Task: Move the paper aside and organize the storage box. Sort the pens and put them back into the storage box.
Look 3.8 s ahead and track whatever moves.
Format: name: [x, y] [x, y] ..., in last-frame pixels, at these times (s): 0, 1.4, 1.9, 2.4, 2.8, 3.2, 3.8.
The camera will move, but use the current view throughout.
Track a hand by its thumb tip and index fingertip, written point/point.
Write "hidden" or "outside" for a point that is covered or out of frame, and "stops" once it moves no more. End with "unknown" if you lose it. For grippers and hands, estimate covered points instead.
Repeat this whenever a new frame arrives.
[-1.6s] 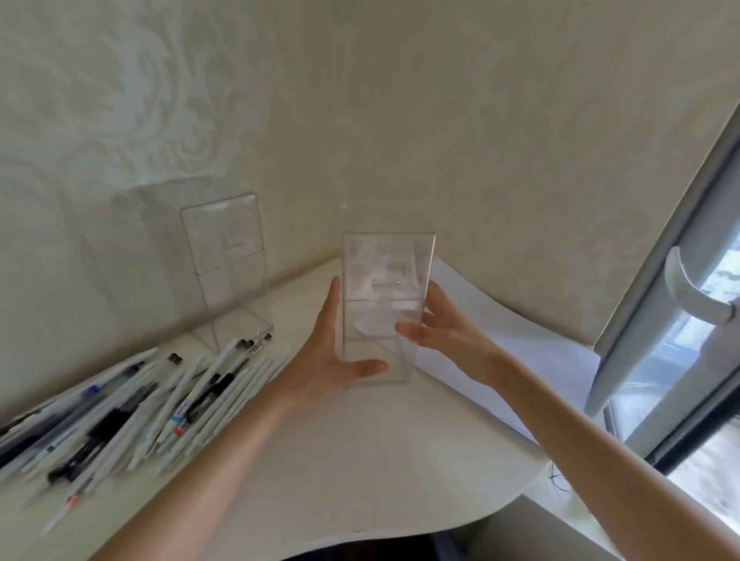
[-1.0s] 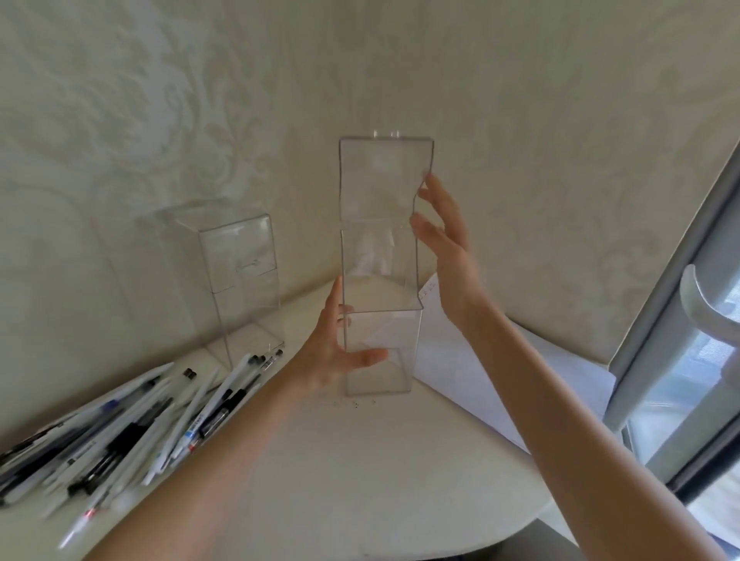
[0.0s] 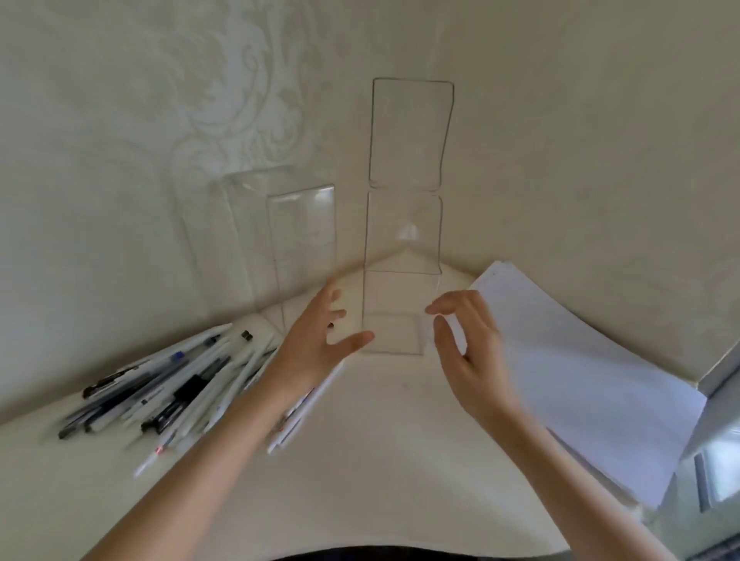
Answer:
bunch of white pens: [306, 405] [395, 364] [454, 293] [440, 208] [396, 306] stops
bunch of white pens: hidden [314, 376] [320, 336] [383, 224] [371, 297] stops
bunch of black-capped clear pens: hidden hidden hidden hidden hidden [292, 376] [319, 375]
left hand: [378, 335]/[342, 280] [313, 362]/[306, 353] [343, 308]/[329, 321] [396, 199]/[391, 198] [347, 241]/[343, 219] [254, 361]/[248, 346] [264, 376]/[255, 362]
right hand: [441, 315]/[426, 311] [372, 347]/[388, 358] [435, 251]/[430, 271] [435, 160]/[432, 174] [407, 201]/[431, 177] [322, 345]/[323, 350] [323, 364]/[335, 368]

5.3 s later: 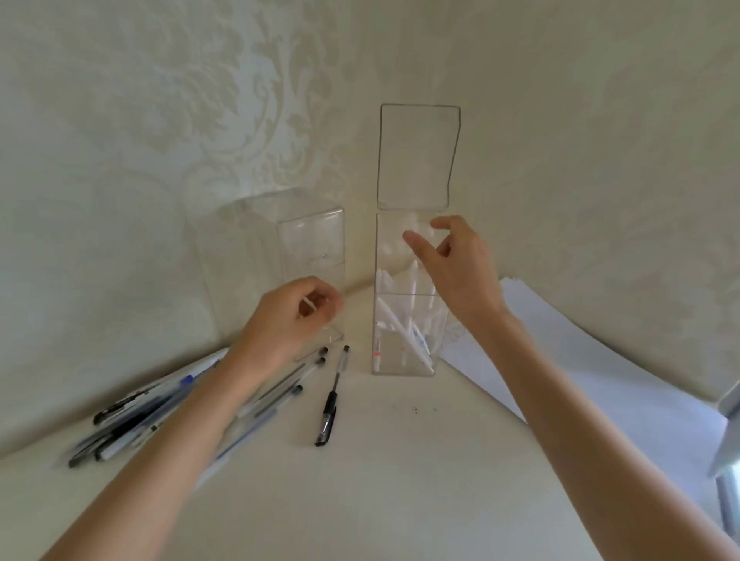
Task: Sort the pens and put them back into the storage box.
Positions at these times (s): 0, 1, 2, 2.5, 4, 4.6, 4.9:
white pen: hidden hidden [242, 401] [281, 361] [429, 312] stops
bunch of white pens: hidden hidden hidden hidden [179, 380] [177, 387] [168, 400]
bunch of black-capped clear pens: [332, 399] [298, 414] [305, 416] [292, 415] stops
bunch of black and blue pens: [133, 416] [133, 416] [133, 416] [133, 416] [162, 420] [161, 457] [172, 456]
left hand: [339, 299]/[343, 300] [234, 408]/[217, 399] [220, 404]/[222, 395] [275, 373]/[276, 370] [160, 408]/[165, 390] [179, 393]/[171, 370] [167, 407]/[151, 410]
right hand: [407, 228]/[426, 223] [276, 413]/[280, 406] [293, 396]/[296, 394] [279, 364]/[274, 364] [177, 417]/[183, 409] [180, 451]/[177, 411] [216, 426]/[207, 405]

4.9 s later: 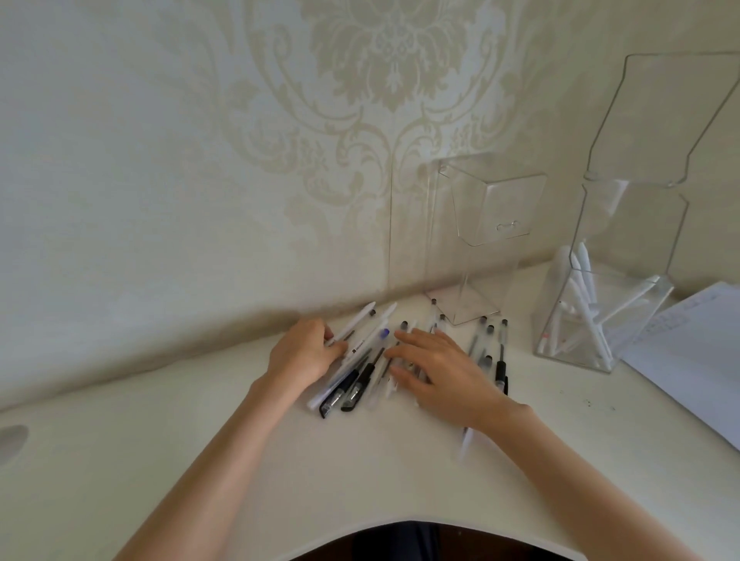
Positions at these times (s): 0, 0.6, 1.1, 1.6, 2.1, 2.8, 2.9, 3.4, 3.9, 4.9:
bunch of white pens: [345, 333] [351, 325] [361, 324] [355, 305] [341, 298] [325, 309] [317, 309] [310, 318] [417, 241] hidden
bunch of white pens: hidden [404, 364] [404, 364] [407, 349] [402, 345] [407, 314] [407, 327] [416, 347] [509, 236] hidden
left hand: [345, 338]/[331, 338] [367, 329]/[357, 333] [365, 327]/[354, 330] [372, 306]/[347, 329] [355, 297]/[366, 304] [335, 298]/[344, 299] [329, 294]/[337, 297] [330, 302]/[326, 326] [427, 231]/[443, 233] [508, 287]/[511, 278]
right hand: [390, 363]/[379, 344] [421, 338]/[405, 324] [406, 334]/[430, 342] [391, 336]/[415, 359] [390, 340]/[416, 354] [398, 312]/[406, 322] [399, 325]/[406, 330] [422, 334]/[417, 337] [498, 246]/[487, 234] [563, 286]/[562, 270]

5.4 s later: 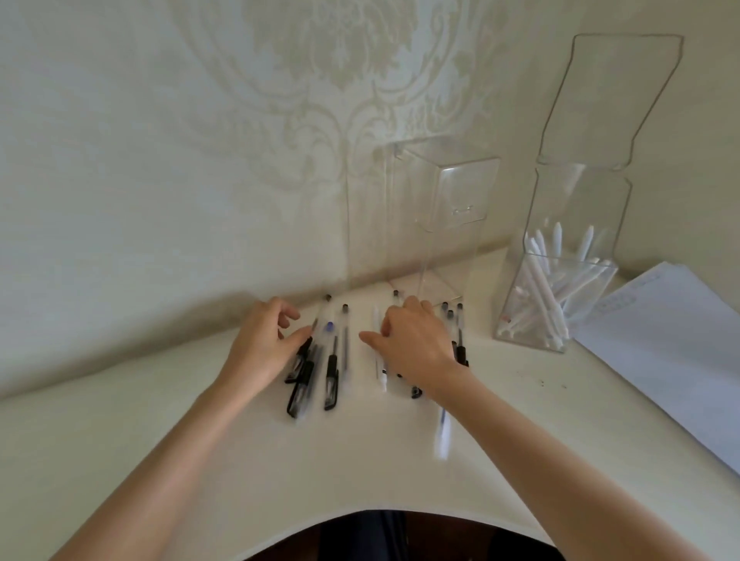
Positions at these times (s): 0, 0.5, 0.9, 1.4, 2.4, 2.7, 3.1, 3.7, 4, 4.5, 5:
clear plastic box with hinged lid: [560, 258] [560, 258] [560, 258] [560, 258] [569, 265] [551, 243] [557, 224] [562, 198] [576, 202] stops
clear plastic box with hinged lid: [441, 222] [441, 222] [441, 222] [441, 222] [441, 222] [441, 222] [452, 222] [480, 217] [488, 227] [516, 236] [508, 241]
bunch of white pens: [548, 301] [548, 301] [548, 301] [548, 301] [548, 301] [539, 271] [539, 244] [542, 218] [557, 222] stops
white pen: [380, 349] [404, 314] [533, 231] [579, 237] hidden hidden hidden hidden hidden hidden hidden
bunch of black and blue pens: [312, 370] [312, 370] [347, 370] [343, 362] stops
left hand: [308, 325]/[296, 318] [329, 331]/[307, 346] [362, 334]/[328, 346] [399, 280]/[385, 260] [573, 296]/[523, 233] [473, 280]/[433, 260] [462, 261]/[414, 207] [487, 251]/[444, 202] [495, 257]/[449, 203] [520, 274]/[479, 230] [513, 280]/[470, 237]
right hand: [365, 327]/[388, 331] [396, 289]/[397, 304] [537, 223]/[530, 230] [650, 209]/[640, 191] [573, 269]/[606, 216] [544, 262]/[572, 211] [503, 253]/[591, 223] [544, 226]/[591, 200] [548, 200]/[544, 187] [557, 218]/[594, 152] [564, 160]/[584, 107]

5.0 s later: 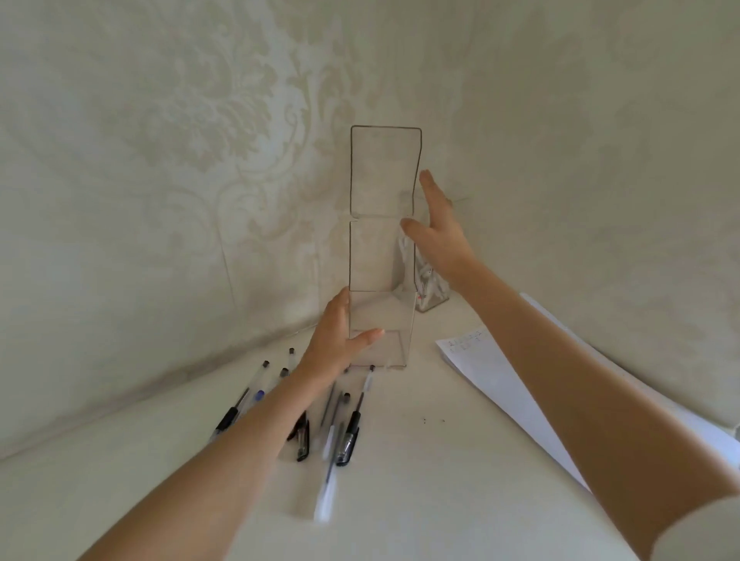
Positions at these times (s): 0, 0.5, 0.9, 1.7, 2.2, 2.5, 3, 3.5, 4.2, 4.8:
bunch of black-capped clear pens: [343, 426] [343, 426] [352, 427] [379, 388] [404, 183] [379, 321] stops
bunch of black-capped clear pens: [298, 416] [298, 416] [298, 416] [298, 416] [298, 416] [298, 416] [307, 403] [313, 399] [344, 348] [414, 230]
bunch of black and blue pens: [235, 416] [235, 416] [235, 442] [250, 437] [254, 441] [248, 442] [268, 434] [242, 444] [246, 383] [361, 197]
left hand: [387, 326]/[353, 289] [263, 380]/[230, 382] [301, 399]/[241, 378] [322, 392]/[255, 373] [325, 398]/[263, 362] [318, 398]/[263, 364] [323, 395]/[286, 393] [276, 418]/[247, 400] [274, 342]/[265, 369] [373, 172]/[379, 184]
right hand: [409, 223]/[420, 180] [349, 382]/[377, 386] [325, 405]/[362, 381] [356, 362]/[355, 374] [401, 171]/[397, 176] [380, 238]/[388, 216] [356, 380]/[345, 377] [300, 383]/[338, 365] [327, 341]/[332, 349] [401, 211]/[407, 211]

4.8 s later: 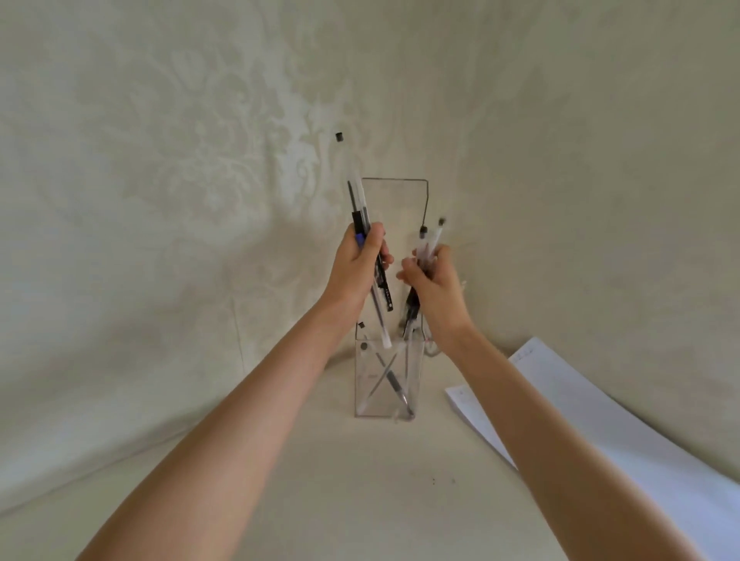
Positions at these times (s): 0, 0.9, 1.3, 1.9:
bunch of black-capped clear pens: [421, 280] [404, 370] stops
bunch of black and blue pens: [368, 249] [376, 369] stops
left hand: [380, 224]/[385, 235] [378, 333]/[344, 288] [391, 378]/[358, 320] [391, 384]/[357, 335]
right hand: [408, 260]/[413, 260] [448, 250]/[441, 243] [463, 220]/[427, 222] [404, 361]/[417, 338]

